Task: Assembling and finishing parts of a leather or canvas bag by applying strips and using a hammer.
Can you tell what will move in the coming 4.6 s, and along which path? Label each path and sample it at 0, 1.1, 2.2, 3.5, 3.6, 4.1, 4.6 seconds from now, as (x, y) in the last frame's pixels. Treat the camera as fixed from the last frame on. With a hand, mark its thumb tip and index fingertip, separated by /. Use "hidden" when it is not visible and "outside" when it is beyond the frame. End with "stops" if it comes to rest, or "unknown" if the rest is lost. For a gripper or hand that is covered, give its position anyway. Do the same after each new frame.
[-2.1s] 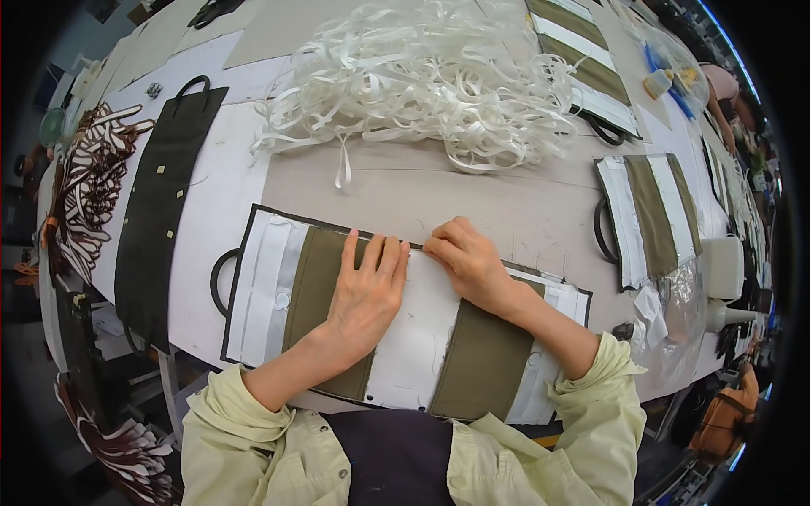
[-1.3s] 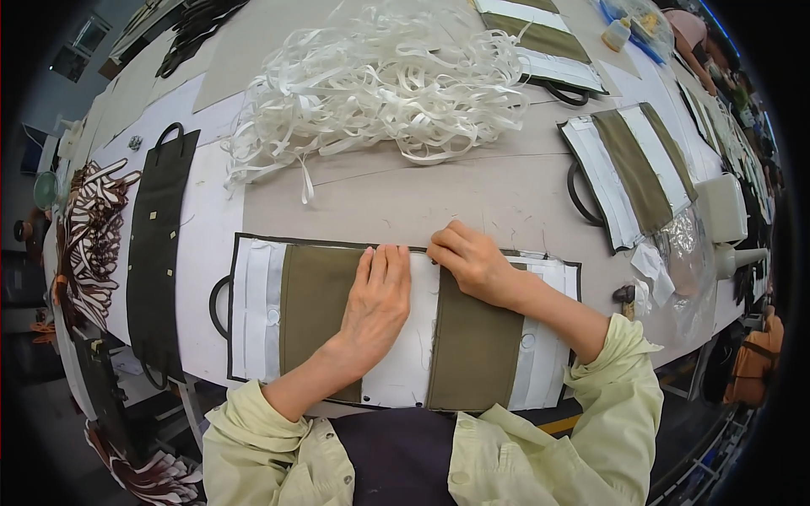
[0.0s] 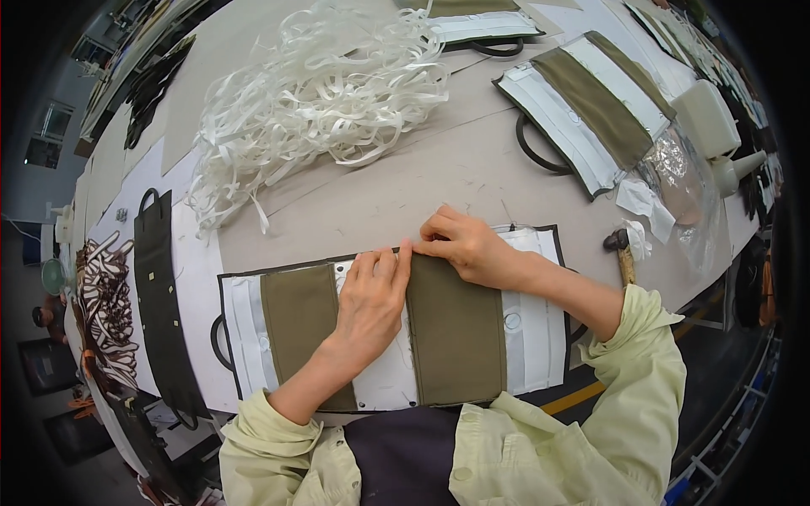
left hand: (384, 289)/(399, 246) (429, 284)/(447, 240) (475, 276)/(503, 239) (486, 278)/(511, 242) stops
right hand: (440, 255)/(419, 248) (498, 258)/(485, 242) (547, 258)/(540, 236) (553, 261)/(539, 238) (552, 262)/(539, 238) (554, 259)/(541, 237) (546, 266)/(534, 239)

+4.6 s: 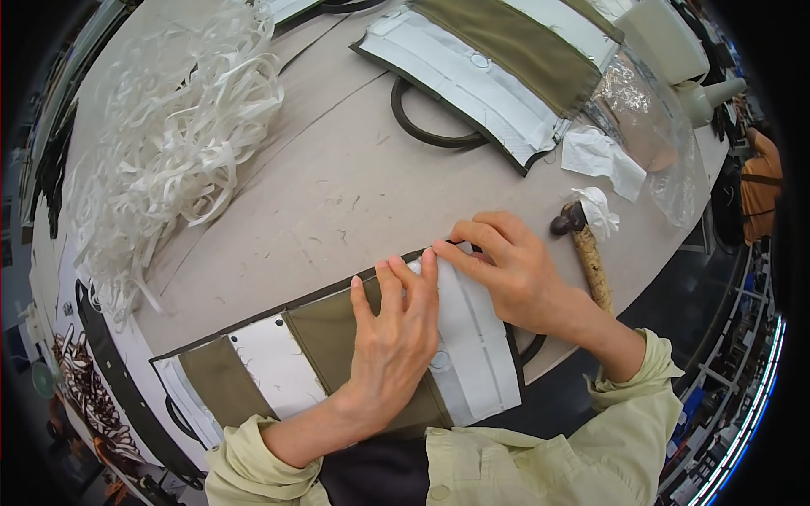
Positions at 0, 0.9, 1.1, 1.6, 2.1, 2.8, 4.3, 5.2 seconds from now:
wooden-handled hammer: (591, 264) (591, 264) (591, 264) (591, 264) (599, 284) (501, 301) (330, 349) (238, 368)
left hand: (399, 305)/(425, 252) (400, 304)/(411, 258) (399, 306)/(410, 257) (399, 302)/(411, 256) (396, 302)/(409, 257) (376, 316)/(374, 277) (312, 354)/(292, 325) (255, 368)/(228, 345)
right hand: (477, 271)/(451, 244) (478, 275)/(461, 244) (486, 272)/(463, 244) (484, 277)/(466, 253) (579, 262)/(595, 230) (461, 281)/(450, 232) (342, 316)/(297, 287) (266, 334)/(221, 312)

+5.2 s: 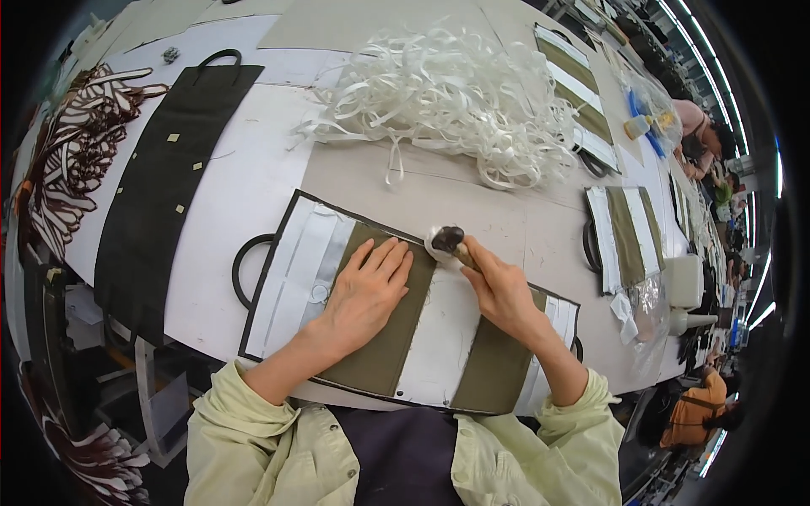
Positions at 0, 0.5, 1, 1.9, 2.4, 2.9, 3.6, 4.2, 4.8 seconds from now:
wooden-handled hammer: (486, 275) (434, 242) (387, 221) (422, 239) (455, 241) (590, 361) (598, 371) stops
left hand: (400, 287)/(407, 253) (336, 264)/(335, 231) (335, 265)/(335, 234) (338, 248)/(340, 219) (333, 252)/(347, 218) (352, 263)/(387, 234) (391, 263)/(420, 246) (398, 270)/(420, 246) (396, 269)/(422, 245)
right hand: (467, 272)/(465, 233) (421, 243)/(409, 198) (371, 218)/(351, 179) (394, 231)/(382, 199) (419, 234)/(408, 195) (587, 340)/(601, 325) (511, 297)/(511, 282) (437, 252)/(433, 246) (443, 265)/(433, 249)

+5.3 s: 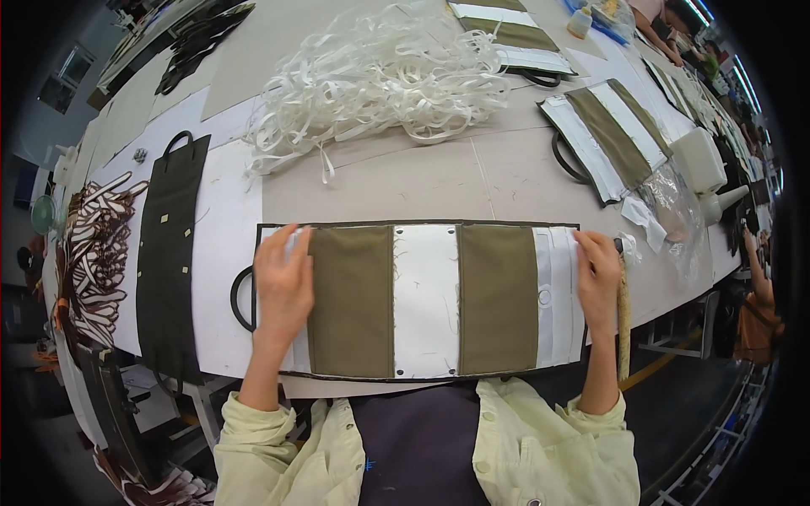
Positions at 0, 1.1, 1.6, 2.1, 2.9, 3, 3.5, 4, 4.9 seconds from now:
olive and white bag panel with handles: (425, 301) (377, 62) (278, 114) (259, 141) (173, 212) (111, 236) (149, 297) (160, 267) (163, 267)
left hand: (303, 263)/(306, 232) (119, 199)/(120, 190) (93, 184)/(95, 162) (89, 222)/(91, 200) (57, 275)/(53, 255) (44, 336)/(38, 318) (152, 447)/(144, 444) (176, 413)/(169, 393) (314, 325)/(331, 315)
right hand: (575, 252)/(572, 237) (669, 157)/(664, 138) (602, 91)/(599, 46) (555, 102)/(540, 52) (546, 200)/(535, 176) (534, 112)/(518, 91) (197, 92)/(160, 92) (187, 152)/(175, 145) (568, 268)/(565, 256)

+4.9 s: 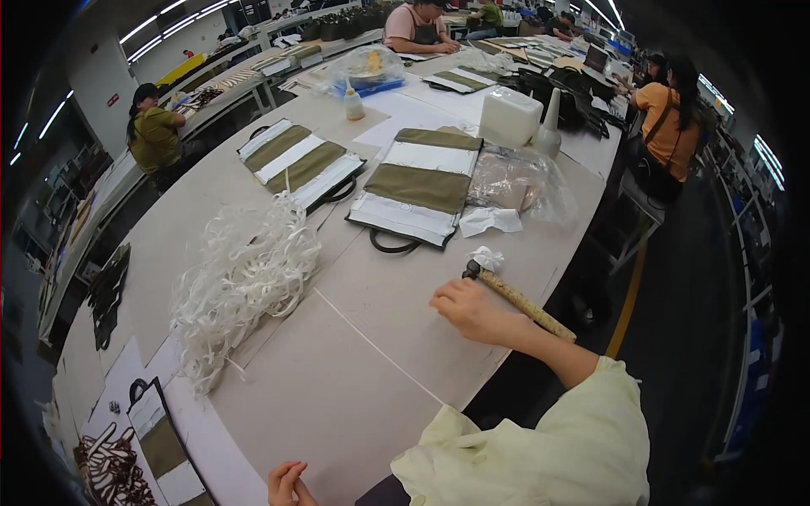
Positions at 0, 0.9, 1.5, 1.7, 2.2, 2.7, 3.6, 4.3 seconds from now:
wooden-handled hammer: (516, 299) (526, 270) stops
white tissue: (490, 221) (490, 221) (486, 191) (443, 226) (380, 367) hidden hidden hidden
left hand: (295, 474)/(300, 462) (367, 238)/(370, 242) (390, 248)/(373, 242) (421, 236)/(396, 211) (377, 361)/(343, 280) unknown
right hand: (447, 316)/(436, 311) (516, 276)/(518, 273) (506, 202)/(511, 198) (490, 223)/(493, 225) (456, 356)/(453, 343) outside outside outside

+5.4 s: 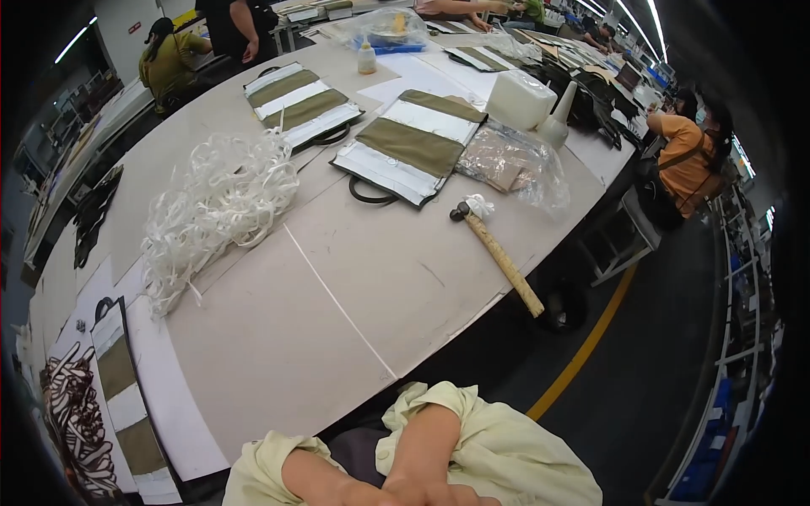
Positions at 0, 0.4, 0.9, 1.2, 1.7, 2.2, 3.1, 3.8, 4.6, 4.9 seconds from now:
white tissue: hidden hidden hidden hidden hidden hidden (342, 328) (395, 314) (441, 301) (504, 357)
left hand: outside outside (331, 487)/(261, 459) (308, 478)/(252, 475) (387, 428)/(327, 413) (531, 405)/(501, 352) (316, 338)/(306, 307) outside (405, 376)/(417, 316) (501, 376)/(522, 349)

